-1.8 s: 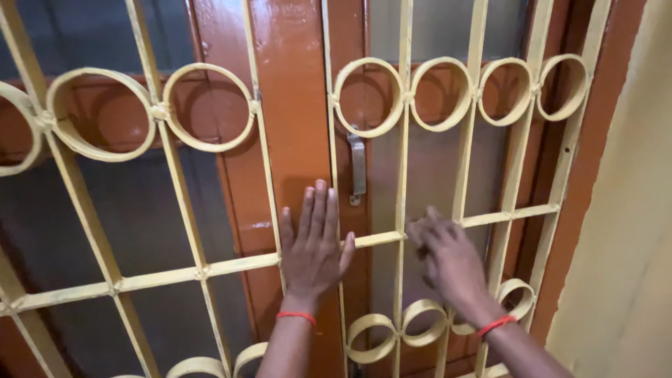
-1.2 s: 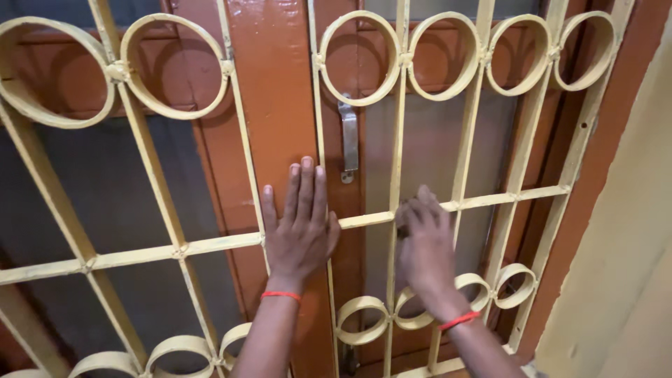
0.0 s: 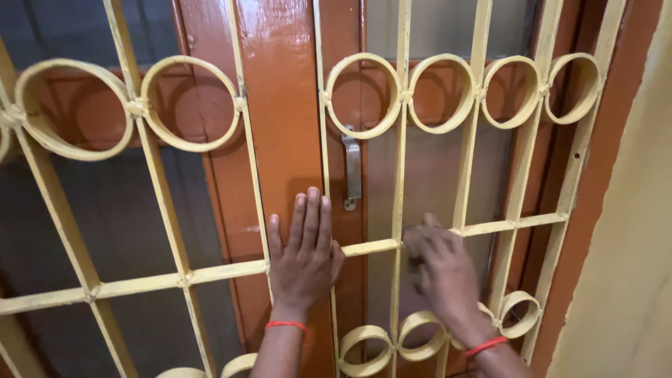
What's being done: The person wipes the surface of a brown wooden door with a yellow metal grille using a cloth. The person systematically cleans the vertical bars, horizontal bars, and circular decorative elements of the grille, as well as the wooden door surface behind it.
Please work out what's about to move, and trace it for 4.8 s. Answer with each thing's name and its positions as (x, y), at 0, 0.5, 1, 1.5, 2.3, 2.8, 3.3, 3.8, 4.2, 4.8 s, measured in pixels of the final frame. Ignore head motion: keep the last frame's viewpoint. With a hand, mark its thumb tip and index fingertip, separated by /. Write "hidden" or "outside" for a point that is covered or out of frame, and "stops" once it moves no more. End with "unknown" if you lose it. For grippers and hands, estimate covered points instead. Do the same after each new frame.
brown cleaning cloth: (419, 236) (423, 236) (429, 179) (395, 220) (401, 186) (400, 167) (408, 226) (421, 235) (419, 245) (458, 230)
right hand: (429, 267)/(418, 238) (438, 252)/(429, 228) (447, 178)/(450, 155) (402, 225)/(397, 207) (406, 178)/(403, 160) (405, 157)/(407, 148) (419, 227)/(415, 205) (428, 271)/(422, 235) (441, 252)/(420, 225) (470, 244)/(458, 221)

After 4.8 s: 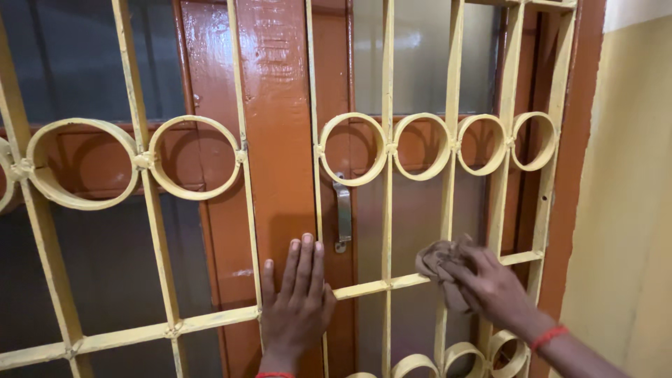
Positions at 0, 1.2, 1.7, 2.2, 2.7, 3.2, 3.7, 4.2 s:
brown cleaning cloth: (444, 270) (406, 183) (403, 182) (404, 137) (420, 143) (334, 188) (337, 180) (362, 122)
left hand: (323, 282)/(317, 244) (325, 283)/(314, 247) (321, 280)/(313, 244) (319, 283)/(312, 248) (321, 284)/(314, 249) (322, 282)/(316, 248) (307, 189)/(291, 146) (298, 161)/(277, 109)
right hand: (456, 284)/(444, 261) (412, 184)/(406, 155) (413, 169)/(403, 149) (416, 132)/(417, 111) (434, 131)/(432, 116) (349, 196)/(340, 173) (355, 155)/(340, 136) (371, 112)/(365, 98)

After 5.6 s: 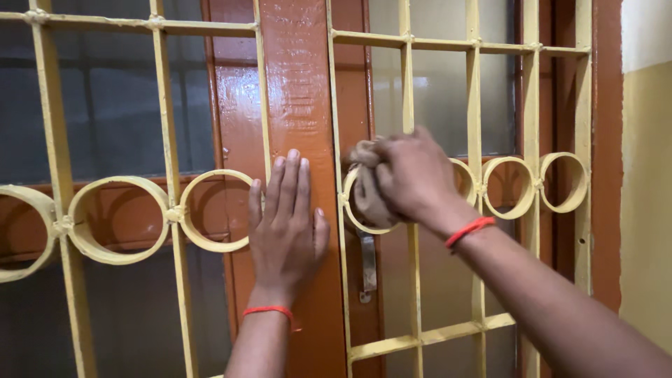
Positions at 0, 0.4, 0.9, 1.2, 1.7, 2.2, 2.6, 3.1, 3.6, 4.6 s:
brown cleaning cloth: (368, 185) (351, 173) (364, 201) (378, 210) (407, 199) (408, 308) (434, 335) (454, 335) (491, 306) (520, 278)
left hand: (316, 212)/(301, 163) (317, 212)/(302, 161) (317, 212)/(300, 161) (316, 209)/(301, 158) (315, 211)/(300, 161) (316, 214)/(301, 164) (314, 213)/(298, 161) (400, 364)/(366, 311) (383, 366)/(374, 324) (429, 354)/(399, 318)
right hand: (386, 164)/(378, 158) (361, 178)/(352, 176) (372, 235)/(363, 193) (413, 218)/(389, 202) (429, 217)/(417, 187) (422, 310)/(412, 291) (461, 352)/(440, 321) (472, 366)/(456, 321) (517, 324)/(500, 293) (532, 287)/(521, 264)

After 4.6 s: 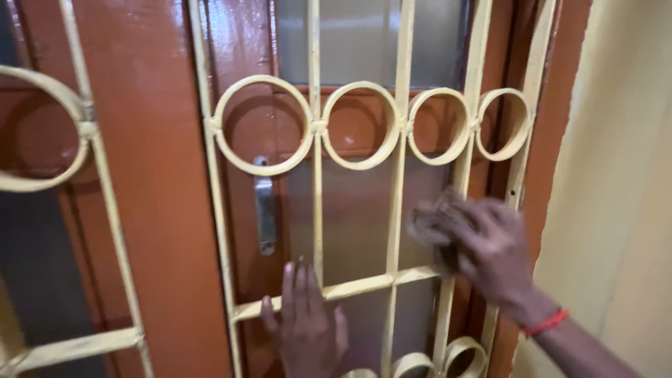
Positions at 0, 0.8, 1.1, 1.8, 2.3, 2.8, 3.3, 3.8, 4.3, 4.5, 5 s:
brown cleaning cloth: (438, 228) (455, 189) (447, 246) (457, 192) (483, 252) (471, 258) (475, 263) (423, 269) (414, 163) (394, 235) (381, 197)
left hand: (335, 304)/(305, 267) (318, 311)/(305, 270) (321, 308)/(303, 263) (330, 289)/(320, 224) (323, 293)/(333, 232) (324, 287)/(326, 228) (322, 287)/(326, 231) (316, 293)/(323, 234) stops
right hand: (449, 238)/(441, 213) (457, 206)/(451, 179) (459, 256)/(442, 233) (463, 203)/(454, 176) (506, 251)/(491, 231) (479, 277)/(467, 245) (494, 285)/(492, 250) (439, 295)/(428, 264) (417, 189)/(417, 152) (383, 253)/(379, 232) (386, 221)/(375, 197)

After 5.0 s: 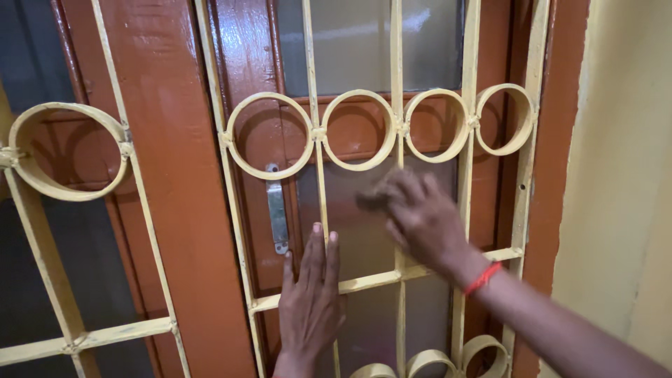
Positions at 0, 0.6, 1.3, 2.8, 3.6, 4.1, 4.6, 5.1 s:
brown cleaning cloth: (382, 196) (411, 177) (402, 210) (436, 260) (372, 272) (376, 273) (366, 275) (372, 272)
left hand: (330, 288)/(329, 233) (329, 286)/(327, 232) (329, 288)/(328, 233) (327, 286)/(330, 234) (328, 301)/(292, 248) (288, 301)/(258, 257) (279, 304)/(251, 266) (273, 305)/(241, 269)
right hand: (389, 218)/(376, 196) (398, 191)/(415, 163) (391, 225)/(403, 204) (443, 294)/(436, 263) (394, 316)/(381, 273) (390, 314)/(381, 272) (380, 322)/(368, 273) (391, 320)/(377, 270)

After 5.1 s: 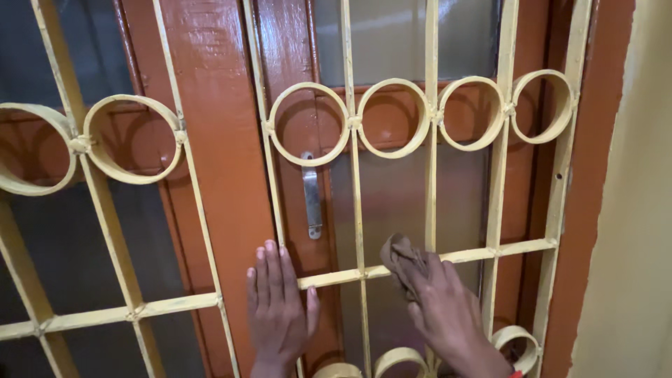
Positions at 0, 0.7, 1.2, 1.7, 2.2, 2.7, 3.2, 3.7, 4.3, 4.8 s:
brown cleaning cloth: (402, 261) (385, 279) (304, 279) (304, 275) (367, 295) (382, 275) (393, 267) (402, 264) (444, 260) (447, 261)
left hand: (308, 288)/(280, 253) (281, 279)/(263, 238) (279, 280)/(264, 240) (278, 277)/(262, 239) (280, 278)/(263, 240) (281, 279)/(264, 240) (280, 280)/(264, 240) (280, 282)/(264, 243) (281, 278)/(263, 238) (372, 285)/(342, 243)
right hand: (421, 308)/(407, 260) (400, 318)/(395, 270) (324, 326)/(310, 275) (329, 322)/(309, 275) (391, 328)/(370, 290) (395, 319)/(386, 271) (410, 311)/(400, 267) (431, 312)/(402, 263) (453, 299)/(446, 257) (460, 302)/(450, 258)

